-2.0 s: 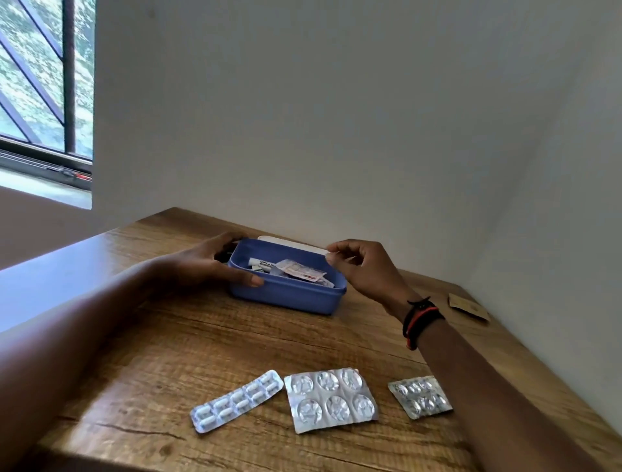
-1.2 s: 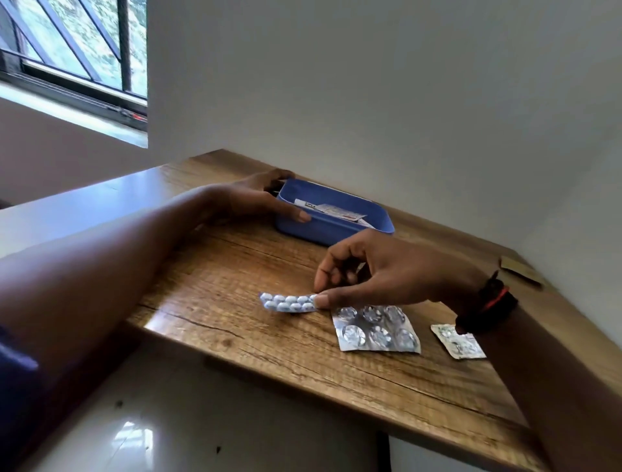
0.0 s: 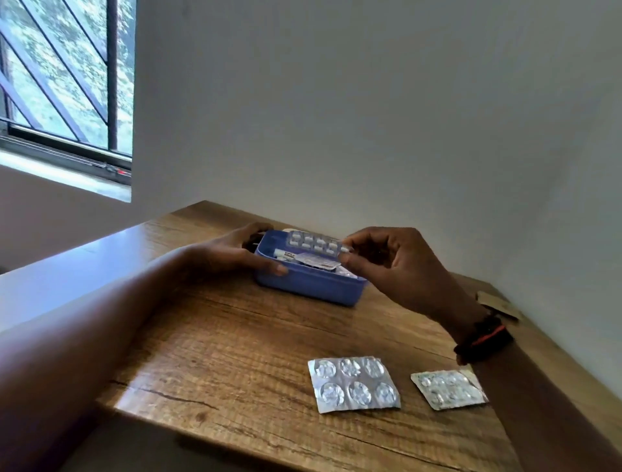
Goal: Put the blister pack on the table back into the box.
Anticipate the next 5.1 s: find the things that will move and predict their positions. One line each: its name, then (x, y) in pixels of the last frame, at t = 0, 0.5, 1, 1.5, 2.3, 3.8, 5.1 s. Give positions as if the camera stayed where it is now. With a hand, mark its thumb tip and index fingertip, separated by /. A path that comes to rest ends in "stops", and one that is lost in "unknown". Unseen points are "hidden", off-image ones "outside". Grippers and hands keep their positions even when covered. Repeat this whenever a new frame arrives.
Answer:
narrow blister strip of white pills: (319, 244) (338, 216) (338, 246) (313, 256) stops
large silver six-pill blister pack: (354, 383) (354, 383) (354, 383) (354, 383) (340, 339) (364, 217) (313, 268)
right hand: (340, 258)/(336, 248) (376, 225)/(374, 204) (353, 252)/(356, 242) (353, 275)/(354, 273) (341, 343)/(343, 322) (385, 229)/(390, 229) (353, 269)/(351, 254)

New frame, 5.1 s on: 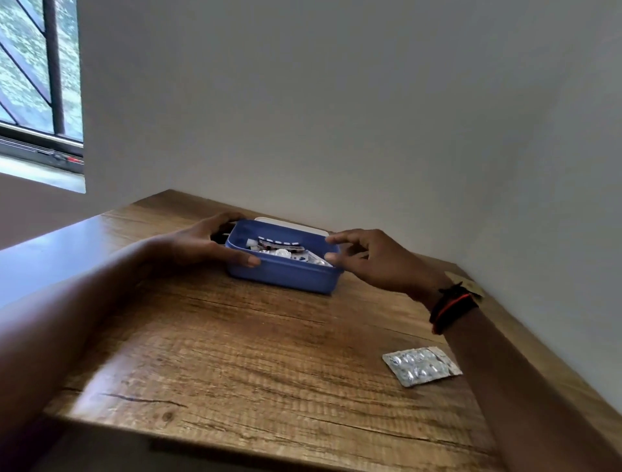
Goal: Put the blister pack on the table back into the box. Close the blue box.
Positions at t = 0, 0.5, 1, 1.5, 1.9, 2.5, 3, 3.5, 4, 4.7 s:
silver ten-pill blister pack: (422, 365) (422, 365) (392, 298) (320, 215) (316, 236) (325, 212) (295, 258) stops
white plastic lid: (293, 225) (293, 225) (293, 225) (293, 225) (293, 225) (293, 225) (293, 225) (293, 225) (292, 225) (329, 186)
right hand: (325, 254)/(323, 239) (427, 366)/(403, 323) (384, 307)/(379, 280) (327, 235)/(338, 227) (342, 243)/(339, 239) (339, 223)/(344, 208) (295, 239)/(294, 242) (324, 237)/(325, 222) (319, 253)/(319, 244) (354, 202)/(359, 201)

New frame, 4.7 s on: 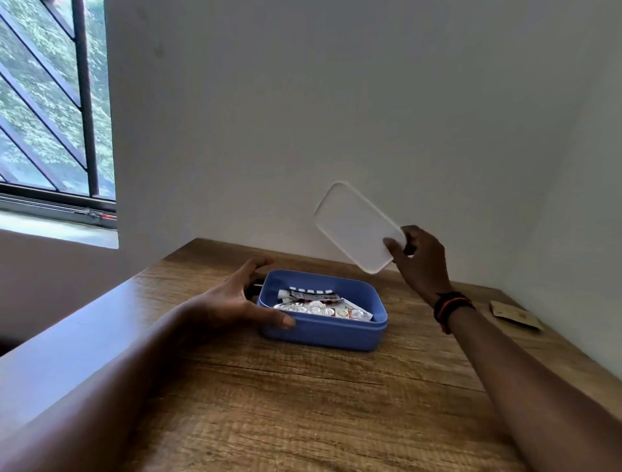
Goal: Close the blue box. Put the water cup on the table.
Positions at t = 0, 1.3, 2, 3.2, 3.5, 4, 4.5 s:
blue plastic box: (323, 314) (323, 314) (323, 314) (320, 315) (313, 306) (319, 268) (315, 261)
white plastic lid: (360, 227) (325, 294) (331, 299) (319, 286) (313, 281) (325, 250) (315, 247)
left hand: (292, 324)/(278, 260) (286, 282)/(279, 290) (296, 303)/(294, 282) (303, 304)/(279, 266) (293, 295)/(281, 267) (270, 291)/(267, 260) (277, 296)/(277, 282)
right hand: (387, 240)/(392, 238) (349, 280)/(346, 280) (363, 302)/(350, 285) (343, 317)/(352, 277) (336, 317)/(337, 284) (326, 287)/(329, 258) (313, 291)/(322, 255)

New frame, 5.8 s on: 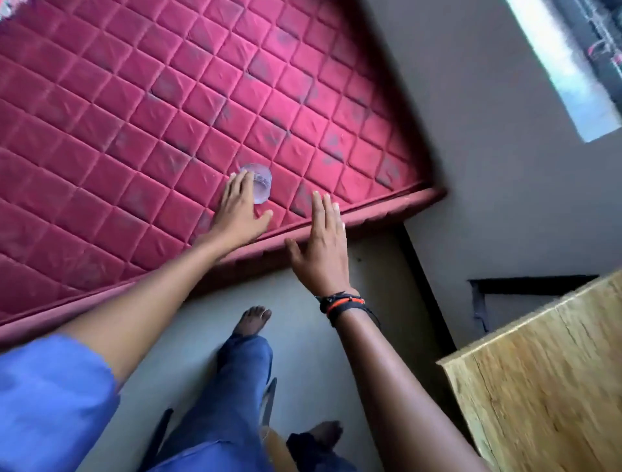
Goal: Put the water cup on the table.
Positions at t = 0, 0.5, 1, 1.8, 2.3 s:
clear water cup: (255, 183) (261, 175) (302, 197) outside outside
left hand: (269, 214)/(248, 176) (273, 190)/(254, 160) (312, 219)/(299, 174) outside outside
right hand: (294, 240)/(319, 192) (280, 232)/(294, 192) (288, 245)/(329, 203) outside outside

